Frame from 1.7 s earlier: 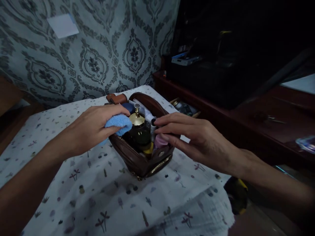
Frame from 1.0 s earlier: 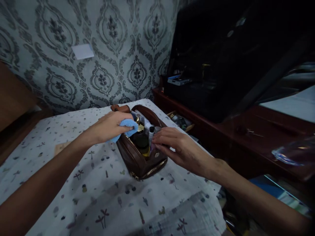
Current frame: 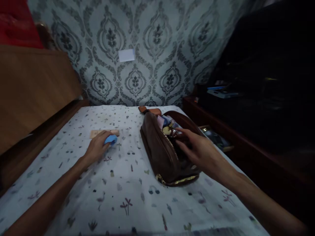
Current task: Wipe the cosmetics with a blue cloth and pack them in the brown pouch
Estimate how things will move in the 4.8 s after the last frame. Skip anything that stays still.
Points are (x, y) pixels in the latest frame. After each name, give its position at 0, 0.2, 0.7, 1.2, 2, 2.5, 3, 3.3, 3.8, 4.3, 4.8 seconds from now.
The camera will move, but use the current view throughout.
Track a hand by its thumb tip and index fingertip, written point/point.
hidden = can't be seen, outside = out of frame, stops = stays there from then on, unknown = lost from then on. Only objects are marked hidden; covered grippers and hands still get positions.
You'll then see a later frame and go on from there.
blue cloth: (111, 139) (96, 131) (105, 133) (104, 144) (54, 157) (65, 142) (104, 147) (97, 147) (111, 150) (94, 148) (114, 147)
beige cosmetic tube: (97, 134) (97, 134) (107, 137) (106, 150) (100, 148) (100, 148) (108, 153) (104, 152) (86, 150) (102, 153) (83, 153)
left hand: (109, 140)/(114, 137) (95, 134)/(99, 129) (105, 136)/(105, 136) (103, 145)/(104, 145) (47, 157)/(48, 157) (64, 146)/(66, 142) (107, 147)/(104, 147) (101, 143)/(99, 146) (114, 153)/(110, 150) (99, 140)/(94, 147) (114, 150)/(111, 146)
right hand: (177, 140)/(171, 130) (179, 136)/(176, 125) (122, 159)/(114, 152) (112, 152)/(112, 139) (122, 159)/(125, 146) (112, 153)/(112, 146) (110, 157)/(112, 151) (110, 157)/(112, 150) (107, 158)/(112, 155) (108, 155)/(114, 148) (107, 157)/(113, 153)

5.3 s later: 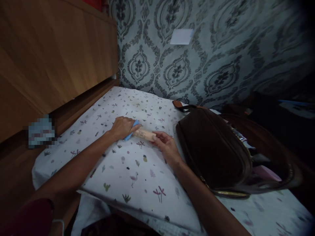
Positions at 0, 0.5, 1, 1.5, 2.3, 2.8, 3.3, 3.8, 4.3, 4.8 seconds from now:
blue cloth: (133, 128) (144, 127) (135, 136) (139, 134) (139, 133) (141, 134) (143, 137) (150, 139) (130, 131) (134, 129)
beige cosmetic tube: (142, 134) (145, 138) (146, 137) (152, 134) (153, 134) (154, 136) (156, 140) (127, 132) (152, 133) (149, 124)
left hand: (140, 125)/(131, 127) (148, 129)/(141, 127) (147, 130)/(136, 137) (142, 141)/(141, 133) (141, 140)/(140, 133) (142, 141)/(141, 134) (142, 141)/(143, 135) (150, 143)/(151, 133) (142, 133)/(133, 129) (126, 107)/(133, 114)
right hand: (153, 136)/(153, 133) (148, 141)/(149, 135) (151, 140)/(152, 134) (162, 129)/(159, 135) (158, 135)/(157, 124) (170, 128)/(159, 133) (164, 129)/(157, 136) (155, 135)/(153, 140) (166, 129)/(164, 136) (164, 129)/(162, 133)

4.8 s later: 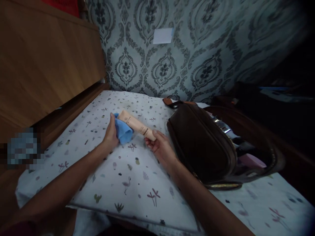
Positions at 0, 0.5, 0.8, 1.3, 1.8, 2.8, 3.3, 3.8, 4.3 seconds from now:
blue cloth: (124, 132) (127, 130) (115, 121) (135, 131) (128, 125) (145, 136) (140, 139) (143, 137) (141, 140)
beige cosmetic tube: (136, 125) (133, 124) (128, 130) (144, 119) (138, 119) (162, 122) (160, 129) (164, 130) (161, 129)
left hand: (112, 111)/(121, 117) (137, 124)/(138, 129) (121, 113)/(122, 116) (146, 136)/(146, 137) (138, 127)/(142, 128) (143, 148)/(146, 129) (142, 137)/(139, 133) (141, 144)/(141, 132) (135, 144)/(133, 142)
right hand: (151, 129)/(151, 133) (136, 141)/(139, 141) (137, 139)/(134, 144) (136, 141)/(144, 141) (137, 140)/(139, 133) (147, 131)/(145, 134) (149, 132)/(147, 132) (152, 128)/(152, 132) (150, 129)/(150, 132)

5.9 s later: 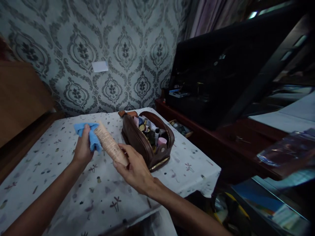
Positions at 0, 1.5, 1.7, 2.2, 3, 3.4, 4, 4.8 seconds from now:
blue cloth: (90, 134) (137, 127) (138, 126) (139, 125) (142, 123) (148, 125) (135, 119) (142, 122)
beige cosmetic tube: (111, 146) (159, 130) (157, 129) (154, 127) (150, 124) (147, 132) (142, 124) (143, 122)
brown leather pouch: (148, 141) (148, 148) (148, 148) (148, 148) (149, 148) (149, 147) (150, 145) (151, 144)
left hand: (90, 123)/(90, 135) (145, 129)/(144, 128) unknown
right hand: (115, 163)/(115, 146) (166, 139)/(164, 136) unknown

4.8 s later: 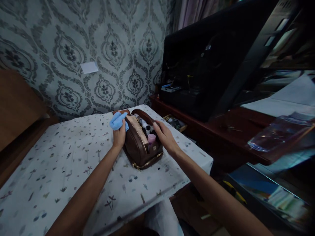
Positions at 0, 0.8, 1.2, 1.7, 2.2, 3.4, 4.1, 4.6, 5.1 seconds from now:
blue cloth: (119, 121) (108, 124) (89, 133) (81, 144) stops
brown leather pouch: (142, 142) (136, 141) (133, 141) (133, 141) (133, 141) (141, 140) (140, 141) (138, 142) (137, 142)
left hand: (124, 117)/(122, 112) (118, 120)/(118, 117) (99, 136)/(97, 133) unknown
right hand: (154, 122)/(152, 120) (137, 135)/(141, 125) (138, 134)/(140, 128) (138, 135)/(139, 129) (138, 136)/(139, 129) (136, 135)/(142, 124) (150, 149)/(164, 130) (140, 144)/(149, 127) (145, 141)/(148, 128)

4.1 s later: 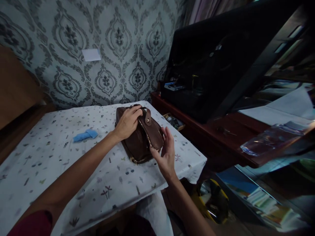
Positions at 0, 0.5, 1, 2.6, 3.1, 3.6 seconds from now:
left hand: (133, 119)/(142, 118) (133, 120)/(141, 117) (135, 122)/(141, 111) (120, 106)/(121, 112) (123, 108)/(121, 109) (123, 103)/(122, 105)
right hand: (150, 145)/(166, 127) (140, 139)/(150, 122) (145, 136)/(149, 123) (135, 129)/(139, 114) stops

